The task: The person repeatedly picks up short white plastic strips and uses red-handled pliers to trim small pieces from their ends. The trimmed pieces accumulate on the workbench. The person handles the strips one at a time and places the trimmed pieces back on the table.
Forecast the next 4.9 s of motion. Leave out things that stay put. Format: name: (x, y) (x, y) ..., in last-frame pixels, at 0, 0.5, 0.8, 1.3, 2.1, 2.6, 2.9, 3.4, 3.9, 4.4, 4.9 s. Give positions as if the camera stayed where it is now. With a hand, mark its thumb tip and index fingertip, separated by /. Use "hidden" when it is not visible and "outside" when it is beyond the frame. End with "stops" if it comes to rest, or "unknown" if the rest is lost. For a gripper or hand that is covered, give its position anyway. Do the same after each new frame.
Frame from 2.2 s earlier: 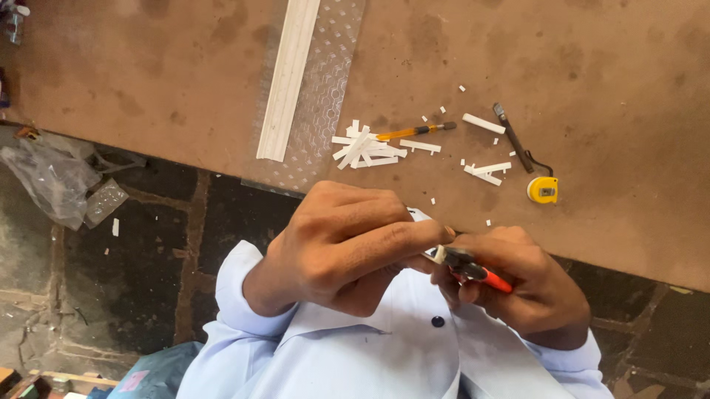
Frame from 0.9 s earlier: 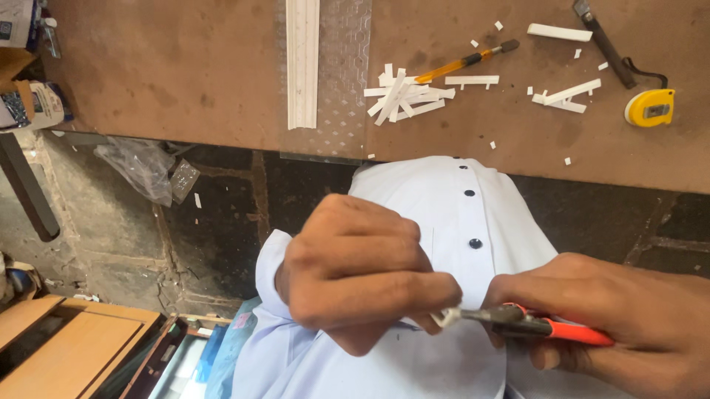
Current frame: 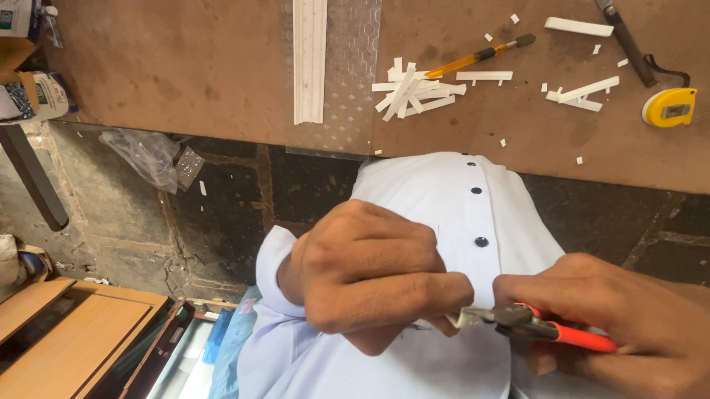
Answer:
red-handled cutting pliers: (546, 329) (654, 148) (613, 116) (546, 169) (568, 191) (560, 200) (565, 204) (573, 232) (564, 223) stops
short white plastic strip: (458, 319) (395, 125) (430, 50) (494, 72) (519, 142) (511, 158) (515, 165) (520, 200) (504, 187) (497, 184) (487, 196)
left hand: (462, 313)/(459, 281) (394, 125)/(391, 121) (432, 52)/(437, 66) (482, 81)/(486, 60) (498, 150)/(503, 139) (488, 172)/(476, 174) (490, 188)/(483, 177) (508, 218)/(484, 199) (497, 200)/(473, 186) (487, 200)/(486, 172) (453, 199)/(505, 164)
right hand: (572, 367)/(544, 350) (636, 211)/(628, 220) (575, 171)/(546, 157) (527, 193)/(508, 184) (538, 210)/(517, 185) (534, 212)/(506, 178) (534, 218)/(528, 193) (547, 275)/(554, 260) (533, 244)/(529, 236) (534, 235)/(520, 211) (545, 242)/(537, 221)

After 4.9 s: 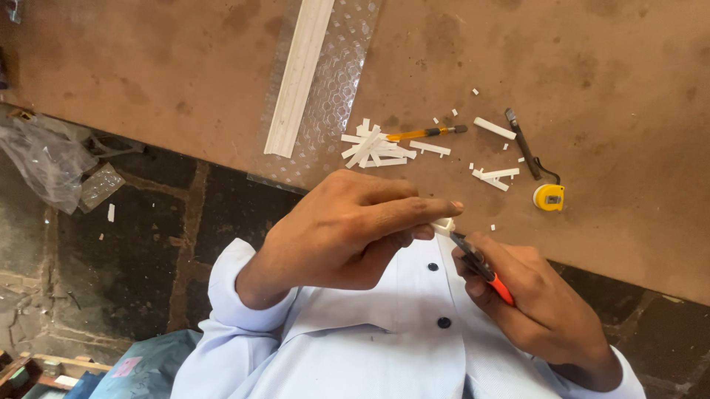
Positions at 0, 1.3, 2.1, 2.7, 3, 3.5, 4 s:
red-handled cutting pliers: (486, 272) (477, 278) (469, 274) (468, 275) (469, 279) (469, 304) (471, 283)
short white plastic strip: (443, 226) (452, 233) (453, 232) (450, 234) (459, 240) (453, 277) (432, 253)
left hand: (415, 229)/(459, 201) (436, 236)/(464, 198) (437, 230)/(461, 199) (428, 228)/(453, 203) (439, 237)/(461, 209) (433, 279)/(459, 259) (412, 255)/(417, 251)
right hand: (471, 283)/(466, 265) (466, 298)/(457, 285) (451, 286)/(441, 272) (453, 293)/(445, 277) (446, 306)/(455, 293) (440, 315)/(462, 312) (457, 309)/(477, 302)

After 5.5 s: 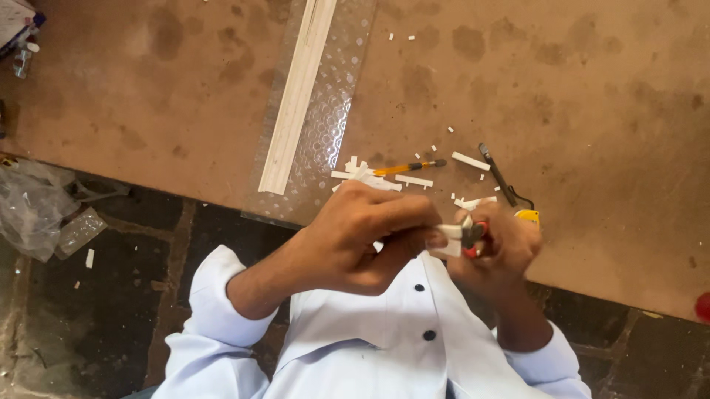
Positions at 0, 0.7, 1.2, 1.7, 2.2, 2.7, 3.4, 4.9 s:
red-handled cutting pliers: (475, 236) (510, 202) (673, 214) (505, 171) (474, 171) (468, 170) (450, 168) (459, 198)
short white plastic strip: (446, 237) (449, 231) (382, 148) (362, 139) (387, 150) (391, 159) (404, 188) (358, 145)
left hand: (433, 237)/(423, 236) (442, 223)/(427, 241) (357, 145)/(365, 159) (355, 127)/(355, 112) (378, 139)/(375, 126) (387, 152)/(357, 112) (406, 191)/(415, 177) (355, 147)/(364, 159)
right hand: (463, 223)/(466, 215) (537, 159)/(538, 181) (672, 136)/(672, 138) (505, 175)/(487, 169) (413, 193)/(432, 157) (413, 187)/(432, 164) (411, 195)/(432, 155) (445, 225)/(418, 232)

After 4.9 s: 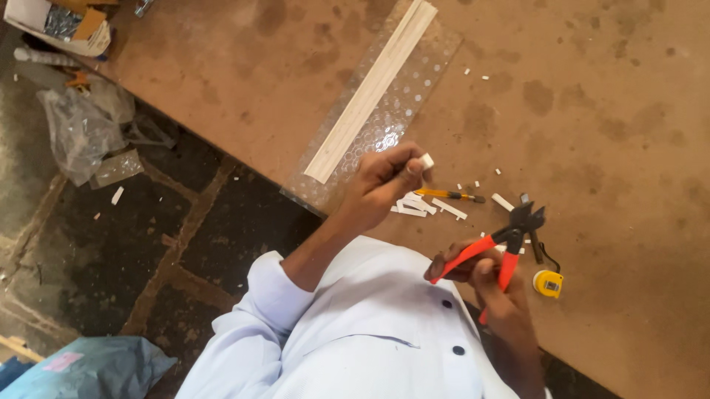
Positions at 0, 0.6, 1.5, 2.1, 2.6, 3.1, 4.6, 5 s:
red-handled cutting pliers: (506, 239) (484, 282) (465, 294) (460, 305) (454, 313) (451, 301) (445, 313) (446, 285)
short white plastic strip: (424, 163) (446, 234) (446, 256) (447, 268) (445, 275) (444, 271) (430, 278) (441, 249)
left hand: (421, 163)/(424, 177) (447, 239)/(441, 229) (445, 266)/(434, 253) (448, 279)/(431, 266) (447, 291)/(426, 272) (438, 283)/(421, 264) (431, 287)/(418, 275) (440, 252)/(429, 257)
right hand: (486, 261)/(453, 261) (480, 304)/(464, 310) (462, 323)/(452, 320) (459, 334)/(462, 335) (441, 332)/(441, 345) (456, 335)/(430, 337) (427, 337)/(438, 349) (425, 296)/(421, 280)

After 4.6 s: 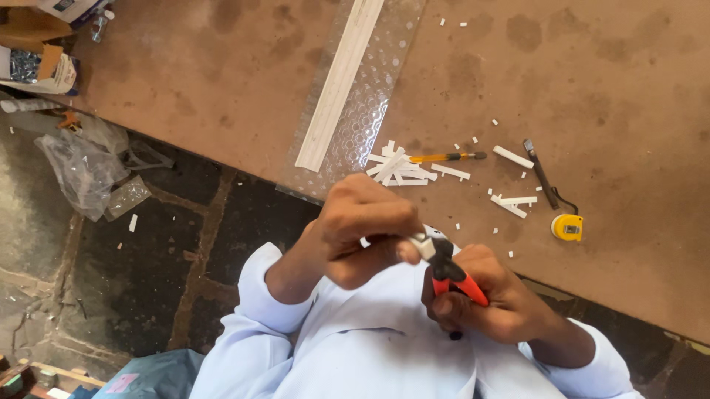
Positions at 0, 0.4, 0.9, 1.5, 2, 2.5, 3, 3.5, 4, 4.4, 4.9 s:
red-handled cutting pliers: (450, 277) (447, 248) (452, 246) (443, 250) (452, 260) (461, 266) (465, 239) (457, 248) (463, 256) (462, 268) (472, 271)
short white plastic strip: (422, 246) (428, 214) (426, 205) (416, 214) (417, 226) (426, 240) (430, 226) (428, 235) (432, 233) (430, 240) (436, 240)
left hand: (422, 255)/(410, 245) (427, 217)/(417, 225) (425, 216)/(406, 213) (412, 223)/(382, 224) (409, 236)/(381, 236) (423, 260)/(382, 254) (422, 239)/(384, 242) (425, 246)/(391, 247) (423, 248)/(399, 247) (425, 263)/(405, 261) (426, 266)/(400, 260)
right hand: (434, 304)/(449, 314) (428, 264)/(422, 248) (438, 251)/(435, 235) (433, 258)/(428, 241) (414, 260)/(433, 248) (452, 261)/(457, 257) (461, 230)/(466, 229) (433, 246)/(443, 225) (439, 248)/(451, 246) (444, 267)/(446, 262) (449, 285)/(467, 283)

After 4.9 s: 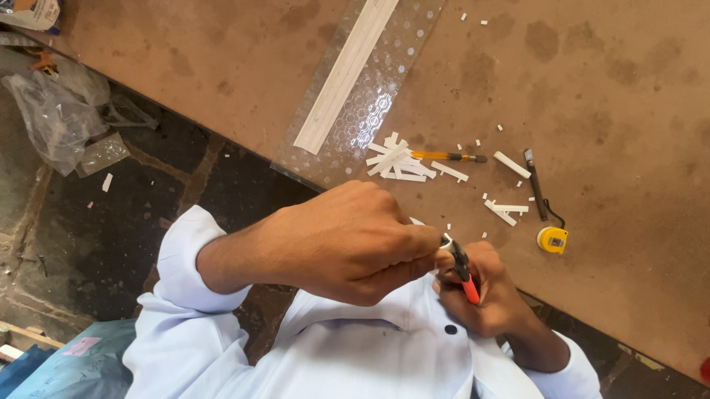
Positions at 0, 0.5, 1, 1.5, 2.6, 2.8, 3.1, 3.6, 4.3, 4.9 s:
red-handled cutting pliers: (465, 274) (453, 269) (441, 258) (437, 249) (427, 242) (428, 241) (430, 255) (429, 252) (430, 255) (439, 271)
short white plastic strip: (444, 242) (429, 238) (431, 229) (431, 215) (414, 204) (418, 203) (420, 220) (417, 216) (422, 223) (429, 239)
left hand: (431, 267)/(403, 257) (421, 254)/(388, 251) (427, 241)/(401, 253) (432, 222)/(405, 238) (418, 206)/(385, 226) (422, 211)/(384, 228) (423, 232)/(397, 240) (419, 231)/(399, 239) (417, 239)/(391, 247) (420, 261)/(406, 261)
right hand: (440, 285)/(459, 286) (426, 286)/(421, 260) (419, 269)/(415, 247) (425, 274)/(419, 223) (423, 271)/(418, 235) (426, 281)/(427, 250) (426, 282)/(424, 252) (428, 281)/(412, 231) (426, 280)/(422, 245) (430, 294)/(416, 257)

